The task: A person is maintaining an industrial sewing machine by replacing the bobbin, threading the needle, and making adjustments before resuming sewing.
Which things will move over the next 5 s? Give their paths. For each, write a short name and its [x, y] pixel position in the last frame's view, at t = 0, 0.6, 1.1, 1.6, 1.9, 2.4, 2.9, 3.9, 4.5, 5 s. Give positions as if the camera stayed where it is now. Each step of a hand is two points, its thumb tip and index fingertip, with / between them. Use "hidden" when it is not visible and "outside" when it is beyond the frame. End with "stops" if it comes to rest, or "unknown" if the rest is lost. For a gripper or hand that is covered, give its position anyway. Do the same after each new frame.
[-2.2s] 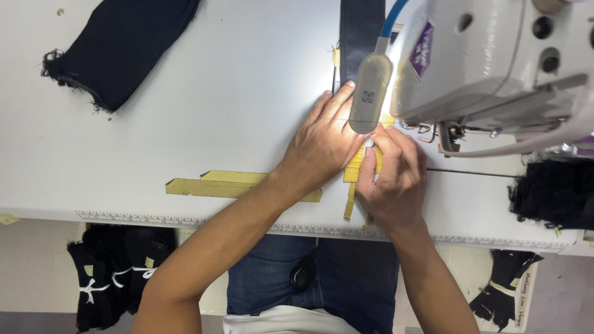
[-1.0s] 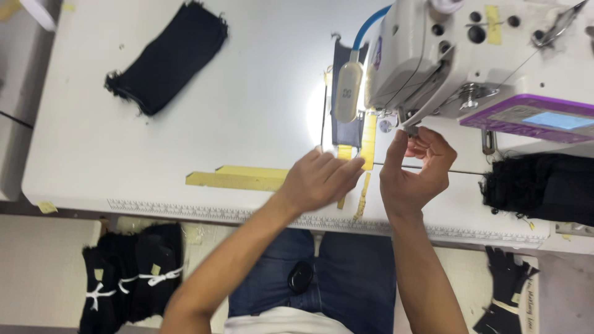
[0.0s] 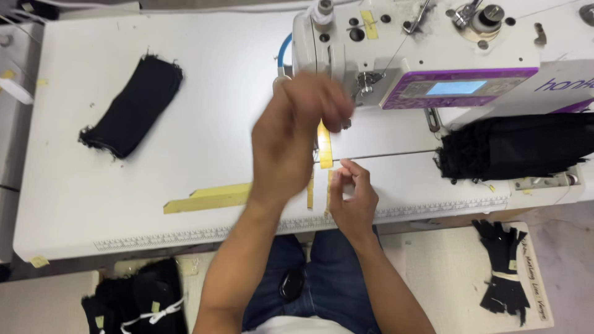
thin sewing thread: [342, 144] [287, 187] [287, 187] [274, 177] [274, 176] [290, 186] [308, 178] [307, 169] [287, 173] [288, 174]
left hand: [311, 107]/[324, 131] [243, 286]/[248, 294] [243, 280]/[249, 288] [219, 287]/[225, 290] [214, 314]/[216, 322] [221, 312]/[218, 328] [233, 308]/[225, 321] [321, 135]/[319, 131] [310, 180]/[311, 179] [309, 179]/[310, 177]
right hand: [339, 181]/[345, 166] [337, 134]/[353, 132] [335, 135]/[350, 130] [329, 141]/[354, 139] [317, 147]/[308, 145] [323, 136]/[317, 142] [321, 130]/[335, 135] [342, 142]/[344, 152] [318, 126]/[321, 127] [323, 123]/[330, 132]

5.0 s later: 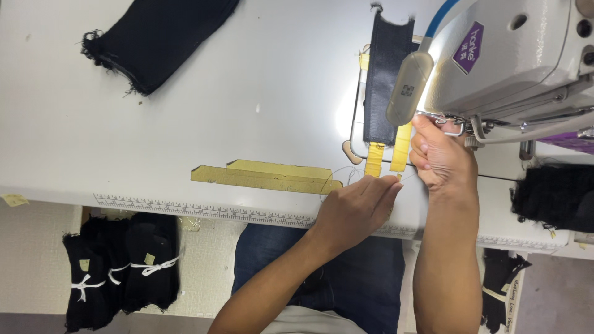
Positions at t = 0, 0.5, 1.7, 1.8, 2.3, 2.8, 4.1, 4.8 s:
thin sewing thread: [357, 170] [354, 171] [341, 170] [343, 169] [341, 169] [387, 188] [404, 186] [405, 170]
left hand: [398, 192]/[395, 187] [393, 192]/[390, 188] [381, 193]/[385, 195] [386, 194]/[388, 190] [379, 192]/[378, 187] [333, 239]/[319, 237] [405, 187]/[396, 197] [397, 196]/[406, 172]
right hand: [415, 116]/[423, 132] [419, 119]/[435, 143] [395, 117]/[398, 117] [387, 114]/[388, 125] [378, 121]/[376, 124] [390, 196]/[393, 187] [412, 194]/[410, 189] [410, 181]/[409, 175]

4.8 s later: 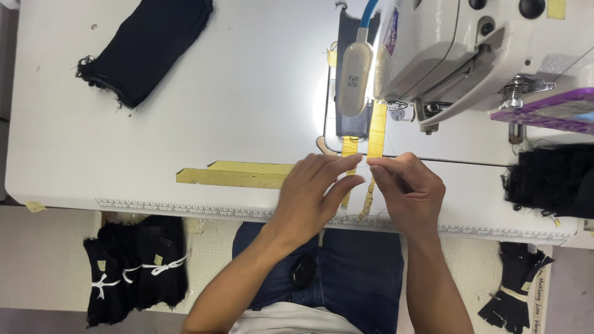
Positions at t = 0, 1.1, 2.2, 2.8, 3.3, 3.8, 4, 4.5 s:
thin sewing thread: [366, 161] [361, 158] [328, 165] [322, 167] stops
left hand: [357, 187]/[362, 163] [361, 152]/[351, 165] [353, 113]/[360, 100] [356, 97]/[360, 94] [356, 96]/[361, 96] [355, 96]/[359, 94] [357, 96]/[360, 94] [360, 99]/[357, 98]
right hand: [375, 173]/[373, 166] [364, 164]/[361, 162] [382, 119]/[379, 114] [380, 119]/[376, 119] [383, 121]/[381, 124] [383, 126]/[380, 130] [383, 123]/[379, 125] [385, 122]/[379, 130]

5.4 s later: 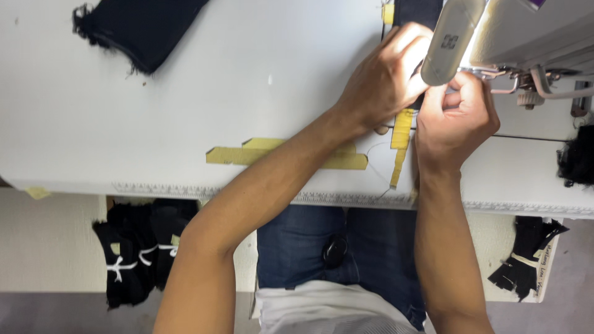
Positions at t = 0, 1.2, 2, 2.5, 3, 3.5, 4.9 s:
metal thread snips: [580, 102] [580, 102] [580, 102] [513, 124] [426, 152] [541, 123] [548, 128]
thin sewing thread: [376, 146] [441, 144] [501, 157] [459, 135] [459, 138] [430, 107] [431, 73]
left hand: [437, 72]/[435, 62] [415, 279]/[397, 272] [411, 147]/[401, 148] [409, 138]/[396, 140] [408, 140]/[405, 137] [425, 114]/[411, 113] [416, 60]/[417, 65]
right hand: [449, 96]/[444, 93] [457, 156]/[433, 151] [591, 143]/[591, 127] [568, 99]/[567, 116] [415, 153]/[423, 136] [505, 115]/[542, 100] [454, 79]/[456, 80]

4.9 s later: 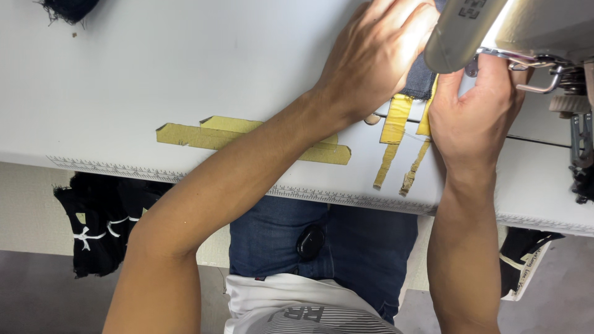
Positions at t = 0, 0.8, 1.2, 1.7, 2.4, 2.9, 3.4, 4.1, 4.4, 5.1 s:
dark denim fabric piece: [429, 42] [429, 42] [429, 42] [429, 42] [429, 42] [429, 42] [429, 42] [429, 42] [429, 42] outside
thin sewing thread: [436, 56] [436, 58] [435, 57] [434, 58] [434, 56] [435, 57] [436, 59] [436, 79] [460, 142] hidden
left hand: [418, 37]/[419, 44] [420, 37]/[419, 45] [422, 33]/[419, 42] [415, 36]/[416, 47] [419, 35]/[420, 42] [426, 33]/[423, 41] [429, 36]/[426, 39] [430, 79]/[413, 60] [419, 160]/[448, 158] outside
right hand: [465, 66]/[467, 67] [464, 68]/[468, 70] [465, 71]/[468, 74] [464, 66]/[466, 64] [463, 69]/[468, 77] [467, 60]/[472, 96] [454, 54]/[461, 91] [471, 94]/[466, 97] [470, 172]/[466, 164] [464, 105]/[437, 81]

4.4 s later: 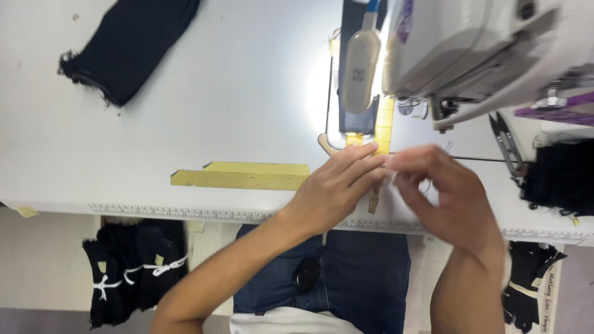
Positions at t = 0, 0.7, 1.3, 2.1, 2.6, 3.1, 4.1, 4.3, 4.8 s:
dark denim fabric piece: [360, 63] [377, 58] [377, 69] [352, 63] [354, 65] [355, 66] [352, 100] [353, 99] [350, 92]
left hand: [365, 179]/[385, 176] [353, 64]/[369, 70] [363, 86]/[350, 30] [363, 122]/[362, 116] [362, 124]/[364, 114] [361, 129]/[363, 121] [365, 132]/[362, 133] [368, 133]/[367, 127] [353, 127]/[351, 124]
right hand: [399, 182]/[390, 176] [392, 137]/[367, 123] [411, 149]/[382, 129] [396, 136]/[371, 125] [392, 139]/[369, 129] [394, 140]/[372, 132] [387, 155]/[370, 159] [388, 153]/[369, 155] [386, 153]/[368, 154]

